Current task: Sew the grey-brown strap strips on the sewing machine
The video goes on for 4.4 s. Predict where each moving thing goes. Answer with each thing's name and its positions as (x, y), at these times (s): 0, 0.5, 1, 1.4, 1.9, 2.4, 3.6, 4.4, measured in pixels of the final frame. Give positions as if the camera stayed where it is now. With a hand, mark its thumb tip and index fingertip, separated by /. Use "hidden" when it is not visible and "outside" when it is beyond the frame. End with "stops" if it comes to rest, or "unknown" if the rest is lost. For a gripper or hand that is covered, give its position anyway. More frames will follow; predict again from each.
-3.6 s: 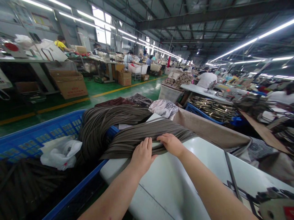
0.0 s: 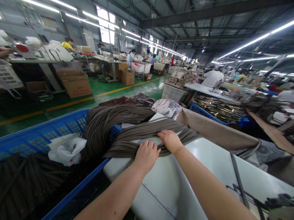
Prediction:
left hand: (159, 149)/(155, 149) (156, 146)/(154, 142) (157, 146)/(155, 149) (154, 145)/(153, 145) (154, 145)/(154, 144) (155, 146)/(153, 148) (155, 145)/(153, 147) (154, 145)/(153, 141)
right hand: (160, 137)/(158, 138) (162, 141)/(160, 142) (159, 137)/(157, 136) (162, 137)/(158, 138) (160, 140)/(159, 142) (159, 137)/(155, 134) (157, 137)/(154, 132) (158, 140)/(157, 140)

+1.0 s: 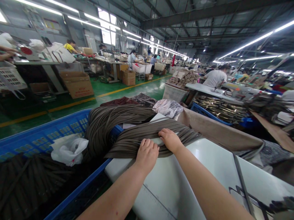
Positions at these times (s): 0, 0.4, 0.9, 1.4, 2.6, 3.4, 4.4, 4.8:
left hand: (158, 147)/(156, 149) (156, 146)/(155, 146) (156, 146)/(155, 145) (156, 146)/(155, 148) (156, 146)/(155, 148) (155, 146)/(154, 142) (156, 146)/(154, 146) (156, 146)/(155, 141)
right hand: (160, 137)/(159, 136) (163, 138)/(159, 138) (161, 141)/(160, 143) (160, 138)/(156, 134) (158, 137)/(155, 132) (159, 140)/(158, 140) (156, 136)/(155, 137) (158, 138)/(157, 140)

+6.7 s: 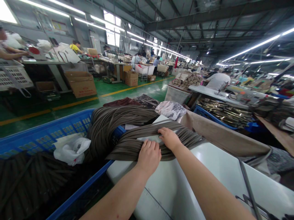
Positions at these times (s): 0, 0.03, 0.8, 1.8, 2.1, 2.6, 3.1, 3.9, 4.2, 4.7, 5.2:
left hand: (159, 149)/(159, 147) (159, 149)/(159, 147) (159, 149)/(158, 139) (159, 149)/(159, 148) (159, 149)/(159, 147) (159, 148)/(158, 142) (161, 142)/(158, 142) stops
right hand: (160, 136)/(157, 133) (160, 136)/(158, 134) (162, 138)/(159, 140) (159, 136)/(156, 132) (160, 136)/(158, 136) (161, 137)/(158, 138) (160, 136)/(157, 136) (158, 135)/(156, 134) (158, 135)/(156, 136) (159, 133)/(156, 133) (157, 132)/(156, 131)

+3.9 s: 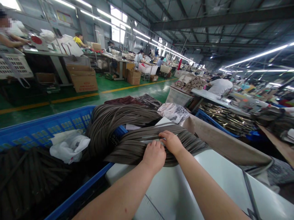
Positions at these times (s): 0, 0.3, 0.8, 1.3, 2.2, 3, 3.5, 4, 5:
left hand: (163, 149)/(161, 148) (163, 149)/(161, 147) (163, 149)/(161, 147) (163, 149)/(161, 148) (162, 148)/(160, 141) (163, 149)/(160, 147) (162, 148)/(161, 140) (164, 147)/(161, 146) (163, 148)/(161, 147)

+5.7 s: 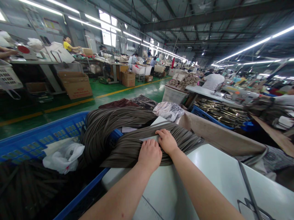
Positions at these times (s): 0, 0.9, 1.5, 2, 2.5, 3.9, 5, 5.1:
left hand: (159, 147)/(157, 147) (158, 146)/(155, 137) (158, 147)/(156, 143) (159, 147)/(156, 143) (159, 147)/(156, 144) (158, 147)/(156, 142) (158, 147)/(154, 137) (158, 147)/(154, 138)
right hand: (161, 137)/(155, 133) (158, 138)/(157, 139) (156, 132)/(153, 130) (157, 133)/(154, 132) (157, 134)/(155, 133) (156, 133)/(151, 130) stops

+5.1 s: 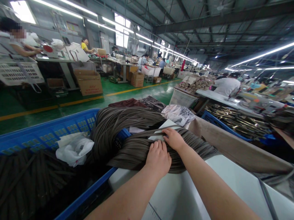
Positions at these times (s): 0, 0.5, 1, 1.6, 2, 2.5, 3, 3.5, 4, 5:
bundle of grey-brown strap strips: (162, 151) (162, 151) (162, 152) (162, 154) (160, 154) (163, 153) (166, 155) (159, 151) (135, 124) (122, 117)
left hand: (168, 152)/(164, 142) (168, 152)/(164, 142) (168, 152)/(164, 142) (167, 152)/(166, 141) (150, 170)/(151, 139) (140, 160)/(145, 138) unknown
right hand: (165, 136)/(161, 133) (167, 136)/(164, 138) (165, 134)/(159, 132) (167, 140)/(163, 140) (167, 140)/(164, 140) (168, 142)/(166, 143) (181, 145)/(180, 140) (191, 156)/(199, 153) (160, 132)/(169, 129) (159, 119)/(163, 118)

